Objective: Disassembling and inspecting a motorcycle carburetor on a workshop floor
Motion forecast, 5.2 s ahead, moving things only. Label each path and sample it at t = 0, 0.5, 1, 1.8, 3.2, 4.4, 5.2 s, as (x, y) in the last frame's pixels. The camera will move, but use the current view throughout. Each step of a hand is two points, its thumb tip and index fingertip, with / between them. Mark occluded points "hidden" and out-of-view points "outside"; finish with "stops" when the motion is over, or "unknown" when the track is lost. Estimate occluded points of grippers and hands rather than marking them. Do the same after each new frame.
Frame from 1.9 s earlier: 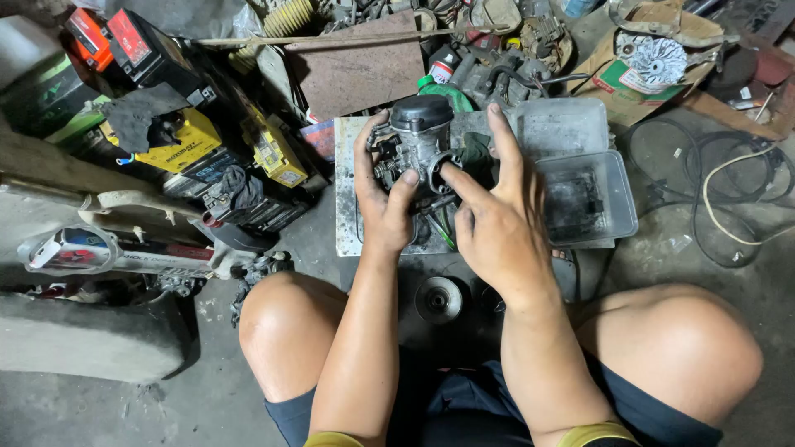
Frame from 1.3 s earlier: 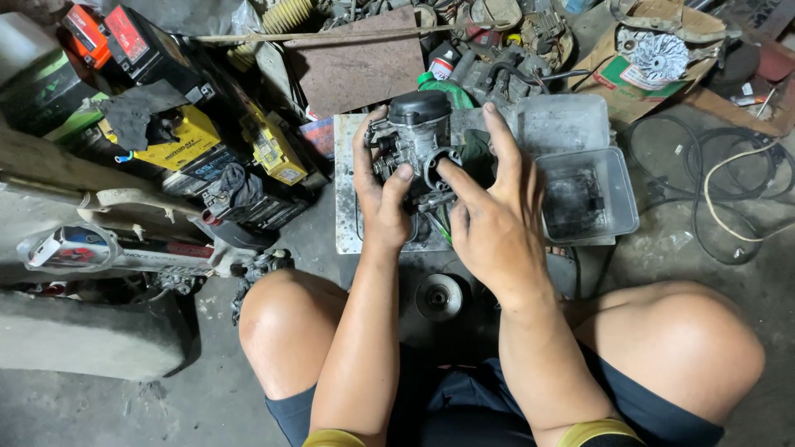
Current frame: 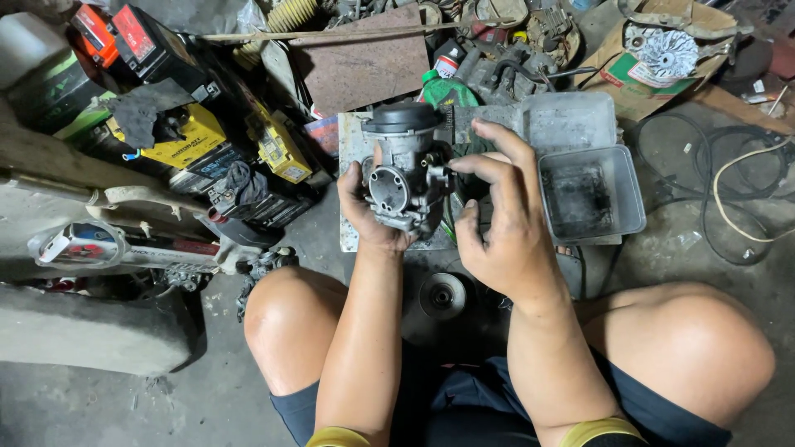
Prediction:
silver carburetor with black cap: (405, 169) (422, 152) (410, 135) (431, 145) (416, 137) stops
left hand: (355, 163)/(399, 130) (378, 157)/(395, 102) (395, 152)/(382, 97) (407, 157)/(392, 120) (421, 160)/(378, 109) stops
right hand: (481, 204)/(459, 162) (485, 206)/(439, 181) (468, 182)/(431, 149) (473, 200)/(441, 163) (472, 177)/(441, 152) (471, 180)/(439, 156) (471, 175)/(446, 154)

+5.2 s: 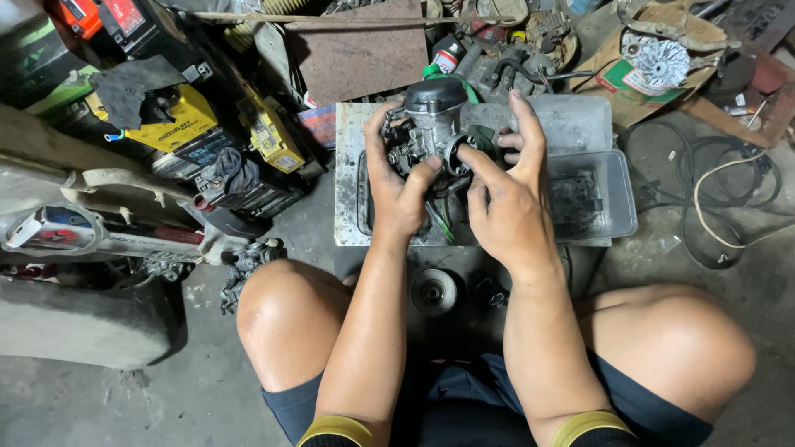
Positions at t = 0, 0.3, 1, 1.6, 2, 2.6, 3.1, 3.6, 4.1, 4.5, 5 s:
silver carburetor with black cap: (431, 132) (438, 137) (440, 144) (446, 166) (423, 183) (432, 155) (472, 171) (478, 163) (492, 167) (484, 169) (491, 172)
left hand: (435, 162)/(394, 100) (441, 166)/(404, 107) (434, 158)/(398, 104) (399, 167)/(410, 111) (374, 159)/(403, 147) (382, 138)/(421, 139) (424, 132)/(464, 133) (442, 141)/(453, 131) (447, 151)/(454, 148) (454, 155)/(450, 163) (466, 153)/(458, 171)
right hand: (484, 174)/(460, 152) (491, 175)/(465, 160) (487, 177)/(461, 159) (526, 166)/(546, 162) (509, 156)/(529, 166) (469, 230)/(517, 120) (470, 225)/(518, 120) (482, 199)/(535, 113) (541, 156)/(533, 119) (516, 157)/(524, 124) (526, 151)/(529, 128)

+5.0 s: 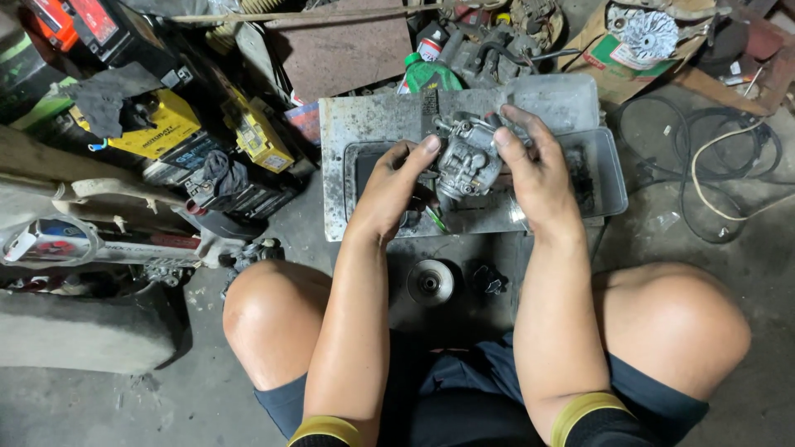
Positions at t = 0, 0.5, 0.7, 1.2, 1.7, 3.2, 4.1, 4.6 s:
silver carburetor with black cap: (467, 156) (455, 152) (431, 151) (419, 145) (416, 146) (430, 141) (447, 158) (451, 157)
left hand: (438, 139)/(436, 158) (419, 124)/(420, 148) (397, 103)/(435, 127) (368, 124)/(427, 136) (383, 129)/(426, 138) (454, 161)/(385, 116) (475, 199)/(423, 138) (476, 203)/(431, 128)
right hand: (499, 132)/(504, 109) (536, 117)/(491, 113) (517, 128)/(493, 125) (495, 152)/(494, 124) (494, 149)/(491, 125) (483, 138)/(480, 137) (468, 159)/(487, 127) (472, 169)/(493, 120)

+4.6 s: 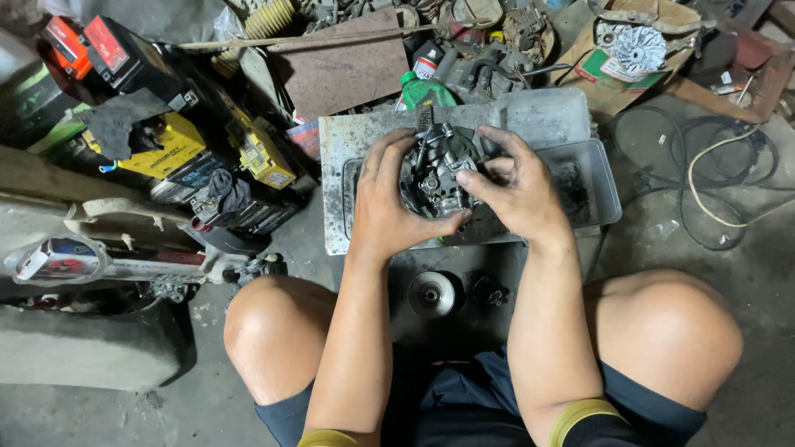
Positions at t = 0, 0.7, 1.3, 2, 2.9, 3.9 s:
silver carburetor with black cap: (441, 171) (444, 172) (437, 171) (432, 177) (428, 181) (420, 180)
left hand: (465, 215)/(419, 144) (463, 232)/(401, 117) (467, 223)/(385, 110) (456, 225)/(403, 131) (446, 232)/(400, 133) (442, 229)/(391, 129)
right hand: (462, 182)/(482, 135) (492, 144)/(485, 131) (496, 144)/(462, 143) (472, 193)/(474, 172) (454, 210)/(451, 173) (442, 206)/(442, 180)

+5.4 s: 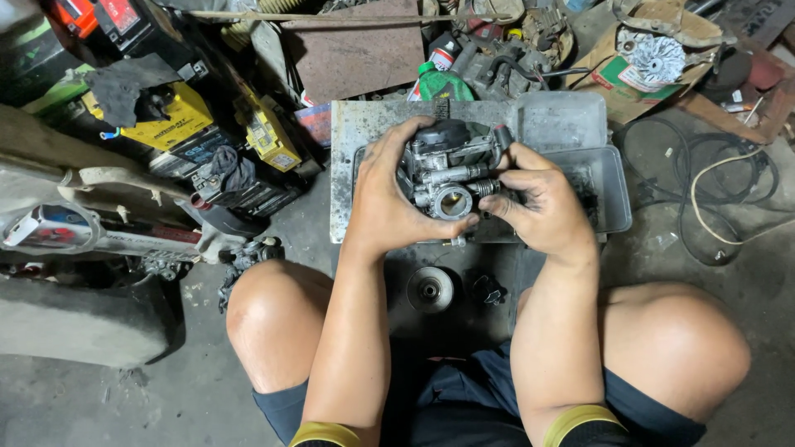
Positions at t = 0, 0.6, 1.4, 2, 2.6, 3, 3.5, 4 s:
right hand: (474, 199)/(491, 201) (479, 201)/(476, 168) (477, 204)/(478, 184) (479, 198)/(478, 169) (478, 200)/(476, 167) (471, 203)/(480, 195) (480, 207)/(475, 171) (474, 204)/(478, 195)

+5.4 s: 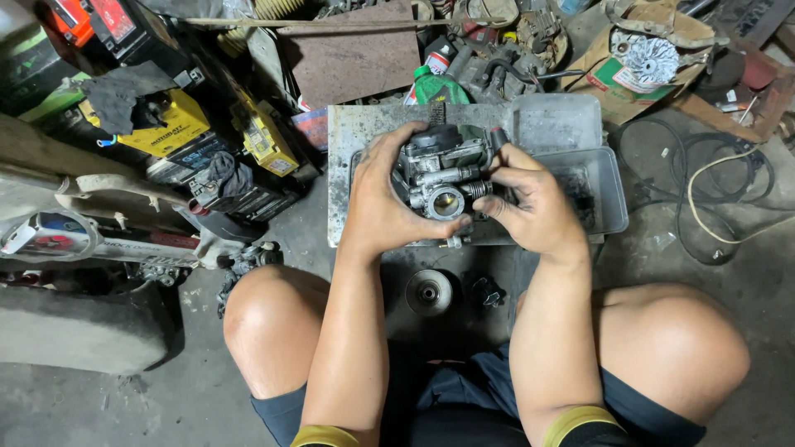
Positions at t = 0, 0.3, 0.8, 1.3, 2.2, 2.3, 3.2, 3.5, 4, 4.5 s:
silver carburetor with black cap: (445, 175) (448, 176) (446, 171) (452, 182) (395, 181) (393, 176) (422, 147) (427, 151) (464, 169) (461, 155)
left hand: (460, 226)/(423, 126) (463, 228)/(427, 130) (468, 221)/(425, 121) (462, 232)/(427, 122) (369, 165)/(410, 123) (363, 158)/(407, 124) (409, 117)/(404, 140) (448, 158)/(383, 127) (483, 222)/(454, 126) (482, 212)/(432, 114)
right hand: (467, 203)/(468, 186) (477, 204)/(476, 187) (466, 195)/(469, 177) (520, 150)/(501, 154) (489, 153)/(480, 149) (488, 153)/(480, 146) (479, 155)/(474, 144) (509, 142)/(485, 137) (507, 156)/(500, 155) (499, 153)/(498, 146)

